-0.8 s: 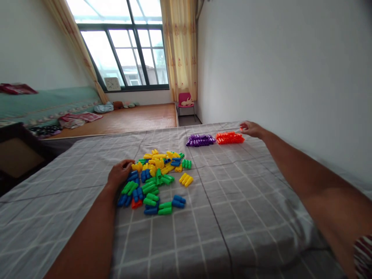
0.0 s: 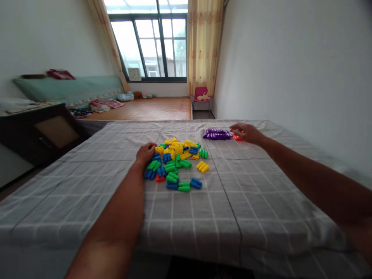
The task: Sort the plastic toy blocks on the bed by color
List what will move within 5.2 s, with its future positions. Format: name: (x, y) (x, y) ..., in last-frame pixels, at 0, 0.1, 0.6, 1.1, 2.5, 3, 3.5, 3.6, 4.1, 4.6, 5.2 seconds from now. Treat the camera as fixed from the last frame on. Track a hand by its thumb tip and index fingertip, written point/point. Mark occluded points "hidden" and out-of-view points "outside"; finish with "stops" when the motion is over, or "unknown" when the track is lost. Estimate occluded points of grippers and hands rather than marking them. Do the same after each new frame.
red toy block: (160, 179) (160, 179) (160, 179) (161, 187) hidden hidden hidden hidden hidden hidden hidden
yellow toy block: hidden hidden hidden hidden hidden (189, 145) (222, 148) (225, 150) (217, 147) stops
right hand: (233, 132)/(229, 130) (213, 145)/(209, 143) (160, 183)/(157, 178) (161, 192)/(162, 186) unknown

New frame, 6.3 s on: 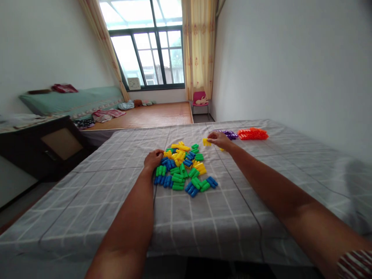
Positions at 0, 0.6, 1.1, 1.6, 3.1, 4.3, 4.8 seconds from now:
yellow toy block: (206, 143) (230, 145) stops
green toy block: hidden hidden hidden (199, 159) (257, 147) stops
green toy block: hidden (199, 157) (199, 157) (199, 157) (199, 157) (199, 157) (211, 159)
right hand: (207, 141)/(207, 140) (232, 147)/(229, 141) (225, 145)/(223, 142) (202, 161)/(195, 156) (255, 148)/(256, 144) (221, 149)/(217, 147) (213, 159)/(207, 158)

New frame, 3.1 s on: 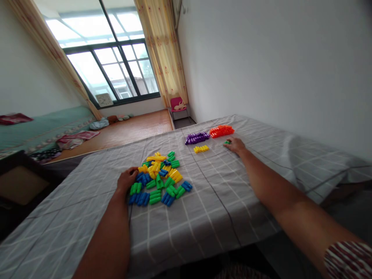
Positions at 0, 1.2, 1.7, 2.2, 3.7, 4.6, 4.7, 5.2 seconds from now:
green toy block: (175, 164) (175, 164) (187, 164) hidden (230, 141) stops
green toy block: hidden hidden hidden (171, 159) (170, 161) (237, 138) (236, 140) (235, 140)
right hand: (225, 144)/(226, 140) (194, 153)/(191, 151) (188, 164)/(184, 164) unknown

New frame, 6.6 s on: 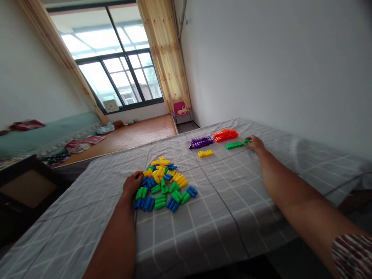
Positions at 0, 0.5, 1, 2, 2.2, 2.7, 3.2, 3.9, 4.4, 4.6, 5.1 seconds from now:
green toy block: (177, 196) (177, 196) (177, 196) (177, 196) (177, 179) (229, 139) (227, 143) stops
green toy block: (185, 198) (185, 198) (185, 198) (185, 198) (185, 198) (185, 198) (185, 198) (183, 192) (222, 151) (230, 151) (231, 149)
right hand: (247, 142)/(245, 138) (247, 143)/(243, 139) (233, 141)/(229, 136) (179, 182)/(175, 180) (179, 185)/(176, 182) (228, 140)/(231, 140) (227, 141)/(232, 142) (186, 198)/(181, 191) (220, 155)/(223, 150) (228, 154)/(234, 150) (230, 151)/(235, 149)

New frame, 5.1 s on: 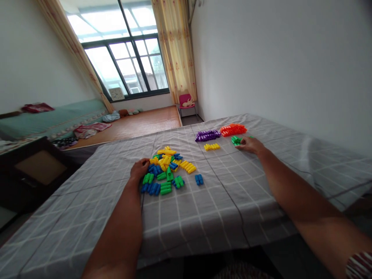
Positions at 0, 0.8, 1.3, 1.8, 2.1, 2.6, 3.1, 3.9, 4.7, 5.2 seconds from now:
green toy block: (179, 182) (188, 168) (244, 144) (244, 145) (244, 146) (244, 146) (244, 146) (244, 146) hidden hidden
green toy block: (170, 176) (170, 176) (170, 176) (170, 176) (170, 176) (172, 178) (221, 152) (221, 158) (256, 140) (256, 136)
green toy block: hidden (169, 171) (169, 171) (169, 171) (169, 171) (191, 162) (214, 152) (212, 162) hidden hidden
right hand: (236, 146)/(241, 144) (188, 173)/(187, 167) (245, 143)/(248, 145) (235, 135)/(235, 136) (179, 173)/(175, 174) (173, 183)/(166, 180) (223, 149)/(218, 149) (220, 161)/(215, 159) (248, 141)/(255, 142) (255, 138)/(252, 136)

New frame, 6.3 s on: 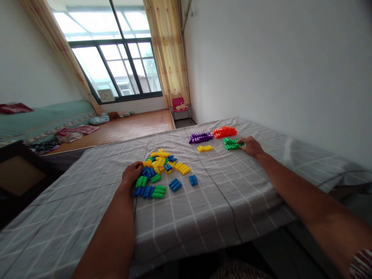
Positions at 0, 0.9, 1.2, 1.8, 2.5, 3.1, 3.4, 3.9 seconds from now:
green toy block: (156, 179) (156, 179) (156, 179) (156, 179) (181, 153) (235, 142) (235, 142) hidden
right hand: (240, 146)/(237, 143) (237, 146)/(238, 143) (228, 148)/(231, 145) (191, 159)/(189, 158) (184, 158)/(184, 154) (233, 144)/(236, 143) (236, 136)/(236, 140) (160, 191)/(160, 185)

